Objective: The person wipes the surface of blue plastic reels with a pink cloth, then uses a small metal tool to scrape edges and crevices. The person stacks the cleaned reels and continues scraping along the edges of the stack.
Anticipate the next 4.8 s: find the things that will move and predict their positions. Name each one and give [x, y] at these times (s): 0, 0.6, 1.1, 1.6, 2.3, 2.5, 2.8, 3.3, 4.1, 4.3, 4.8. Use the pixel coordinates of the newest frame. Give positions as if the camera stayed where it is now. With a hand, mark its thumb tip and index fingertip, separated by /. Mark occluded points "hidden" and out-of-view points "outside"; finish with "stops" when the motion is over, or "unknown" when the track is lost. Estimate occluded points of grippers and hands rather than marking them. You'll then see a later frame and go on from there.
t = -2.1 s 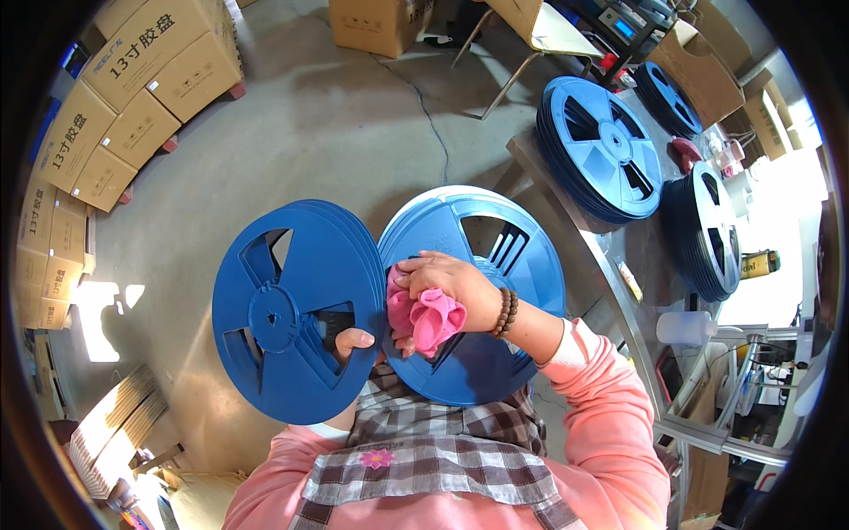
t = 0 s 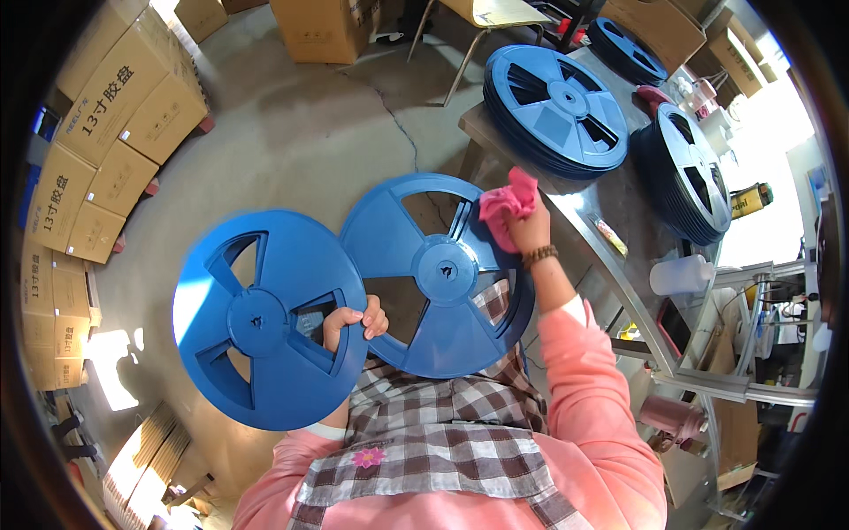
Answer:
pink cloth: [505, 208] [495, 329] [426, 387] [479, 181] [437, 145] [424, 236] [467, 292] [418, 168] [530, 234] [413, 242] [594, 284]
stack of blue plastic reels: [261, 321] [264, 321] [268, 321] [279, 319] [298, 300] [296, 314] [271, 328] [266, 329] stops
left hand: [358, 315]/[363, 324] [356, 309]/[362, 319] [364, 313]/[375, 320] [378, 310]/[386, 318] [389, 300]/[399, 311] [393, 308]/[404, 315] [360, 321]/[381, 309] [352, 324]/[370, 317] [353, 316]/[357, 317] [352, 315]/[360, 308] [358, 302]/[363, 302]
right hand: [501, 206]/[508, 189] [491, 316]/[490, 302] [438, 369]/[419, 360] [476, 189]/[485, 167] [437, 157]/[434, 137] [414, 236]/[409, 218] [459, 298]/[462, 267] [402, 181]/[408, 166] [526, 230]/[536, 214] [413, 252]/[418, 230] [592, 273]/[592, 265]

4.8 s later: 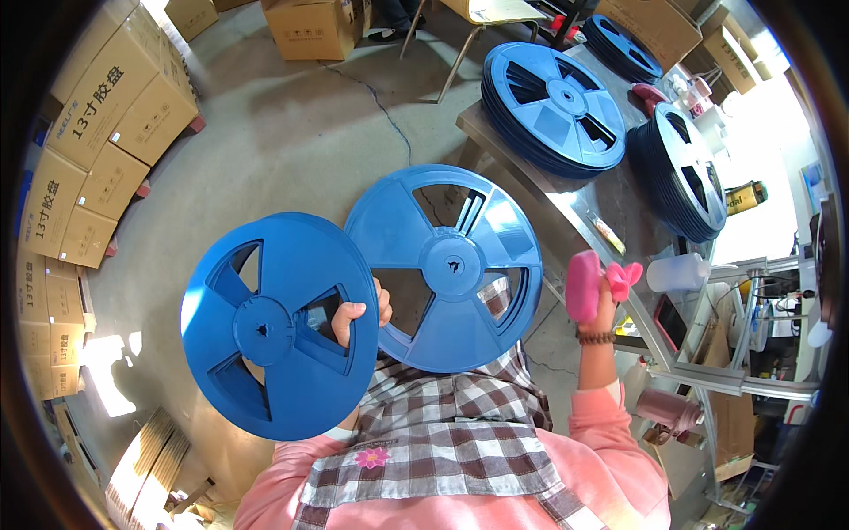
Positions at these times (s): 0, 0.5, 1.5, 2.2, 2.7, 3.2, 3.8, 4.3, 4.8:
pink cloth: [593, 284] [607, 344] [474, 244] [541, 265] [450, 363] [479, 211] [431, 166] [483, 257] [441, 154]
stack of blue plastic reels: [265, 330] [271, 324] [271, 326] [273, 329] [271, 331] [271, 332] [280, 330] [303, 308] [303, 299]
left hand: [360, 305]/[365, 305] [365, 305]/[384, 290] [380, 303]/[380, 311] [380, 304]/[381, 311] [378, 308]/[380, 314] [376, 311]/[385, 315] [387, 312]/[397, 316] [398, 304]/[410, 305] [384, 304]/[393, 303]
right hand: [591, 272]/[591, 265] [628, 315]/[609, 311] [468, 255]/[460, 230] [535, 263]/[543, 248] [454, 364]/[447, 350] [478, 221]/[483, 204] [435, 168]/[438, 145] [454, 249]/[444, 242] [447, 128]/[424, 148]

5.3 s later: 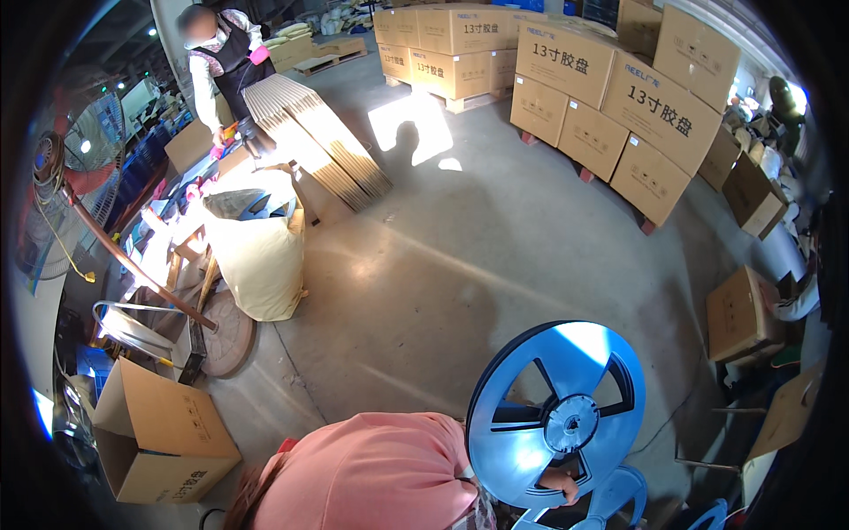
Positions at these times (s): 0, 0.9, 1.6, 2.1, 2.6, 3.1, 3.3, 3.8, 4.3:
pink cloth: hidden hidden outside outside outside outside [511, 523] outside outside
stack of blue plastic reels: [566, 421] [570, 424] [553, 407] [551, 405] [558, 416] stops
left hand: [566, 492]/[564, 496] [564, 494]/[563, 498] [563, 488]/[560, 495] [556, 485]/[565, 490] [567, 486]/[558, 488] [560, 487]/[551, 485] [557, 486]/[549, 485] [562, 486]/[553, 483] [559, 491]/[551, 491]
right hand: outside [576, 510]/[591, 503] outside unknown

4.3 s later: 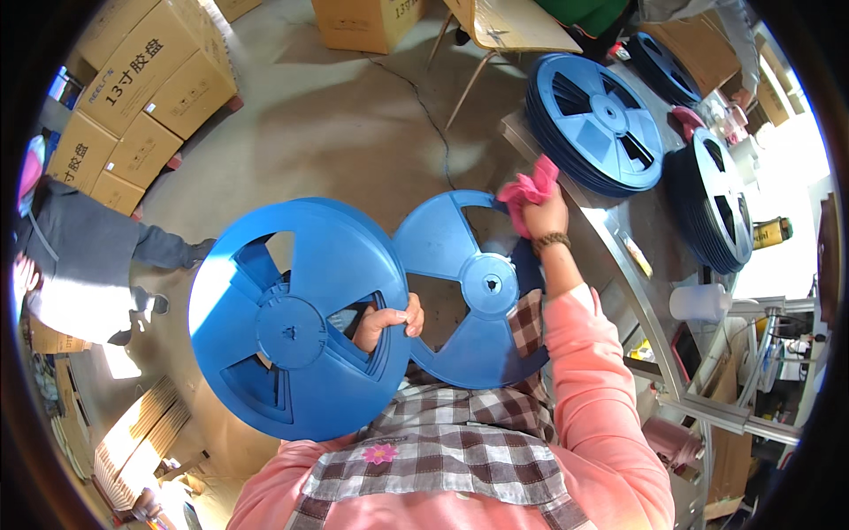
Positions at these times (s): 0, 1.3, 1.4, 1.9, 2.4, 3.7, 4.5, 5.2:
pink cloth: [528, 191] [433, 232] [430, 265] [474, 300] [666, 238] [674, 254] stops
small metal scraper: [635, 254] [635, 254] [635, 254] [635, 254] [635, 254] [627, 251] [531, 295] [528, 286]
stack of blue plastic reels: [292, 329] [291, 333] [290, 333] [290, 330] [283, 331] [298, 321] [298, 316] [302, 312]
left hand: [402, 316]/[405, 321] [400, 328]/[406, 330] [400, 328]/[404, 330] [392, 325]/[397, 326] [378, 312]/[386, 312] [390, 301]/[395, 303] [395, 299]/[400, 301] [400, 299]/[406, 302]
right hand: [523, 188]/[536, 181] [424, 248]/[422, 225] [429, 275]/[424, 250] [467, 306]/[473, 280] [668, 232]/[683, 222] [625, 260]/[627, 248] [530, 294]/[526, 288] [524, 286]/[519, 281]

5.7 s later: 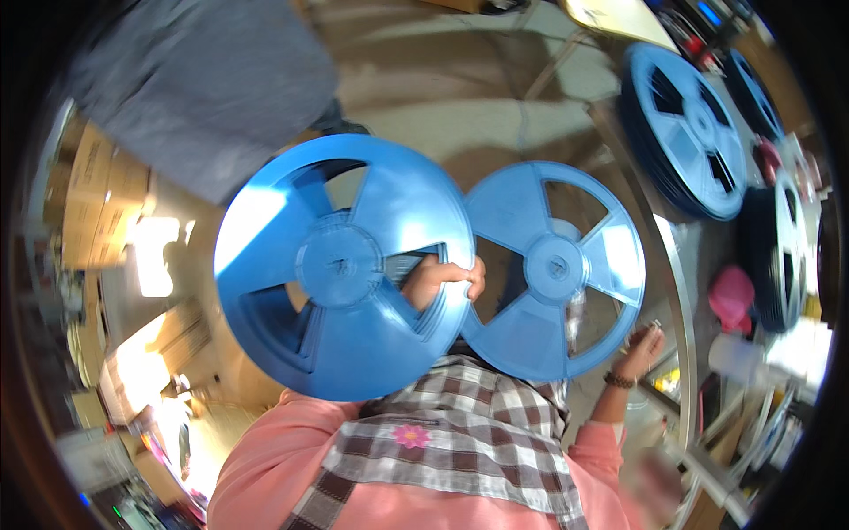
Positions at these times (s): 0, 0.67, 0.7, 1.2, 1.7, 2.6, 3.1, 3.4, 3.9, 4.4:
small metal scraper: [654, 327] [496, 311] [468, 323] [263, 336] [192, 300] [175, 380] [310, 491] [396, 496] [538, 472] [632, 430]
stack of blue plastic reels: [340, 265] [340, 263] [339, 264] [330, 265] [320, 257] [320, 264] [315, 270] [371, 250] [376, 251] [378, 264]
left hand: [465, 275]/[473, 286] [448, 292]/[446, 299] [446, 299]/[442, 303] [445, 332]/[437, 322] [451, 336]/[445, 325] [443, 337]/[438, 323] [500, 323]/[494, 305] [517, 318]/[511, 298] [491, 306]/[484, 286] [461, 297]/[453, 275]
right hand: [652, 326]/[646, 324] [515, 302]/[523, 257] [499, 312]/[505, 265] [401, 275]/[353, 251] [298, 238]/[251, 237] [335, 354]/[273, 267] [426, 411]/[365, 352] [539, 378]/[481, 322] [582, 361]/[539, 331] [677, 359]/[658, 269]

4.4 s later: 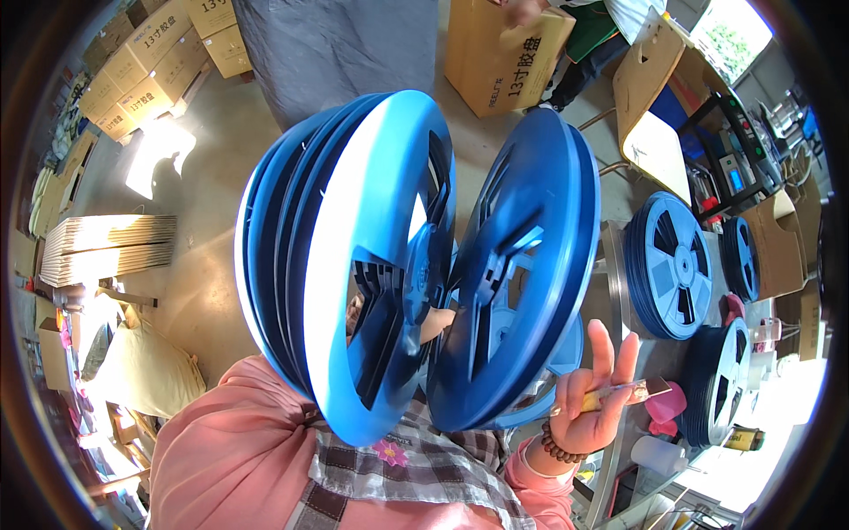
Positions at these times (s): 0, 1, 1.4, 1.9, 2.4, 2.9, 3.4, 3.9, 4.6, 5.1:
small metal scraper: [621, 395] [602, 405] [555, 381] [583, 375] [575, 372] [575, 360] [565, 377] [562, 367] [556, 350] [585, 303]
stack of blue plastic reels: [405, 268] [311, 249] [308, 231] [470, 323] [474, 324] [467, 322] [474, 278] [480, 278] [497, 293] [492, 294]
stack of blue plastic reels: [537, 371] [537, 371] [488, 311] hidden hidden hidden hidden hidden hidden hidden
left hand: [462, 322]/[459, 304] [393, 282]/[389, 264] [388, 281]/[386, 243] [393, 277]/[411, 215] [407, 275]/[403, 217] [398, 288]/[397, 268] [396, 302]/[392, 302] [399, 302]/[394, 306] [413, 327]/[399, 339] [410, 329]/[397, 338]
right hand: [632, 393]/[631, 331] [562, 394]/[586, 369] [529, 377]/[535, 364] [587, 382]/[563, 359] [553, 364]/[562, 350] [553, 353]/[559, 340] [582, 382]/[574, 372] [574, 365]/[566, 360] [565, 345]/[567, 333] [584, 314]/[585, 307]

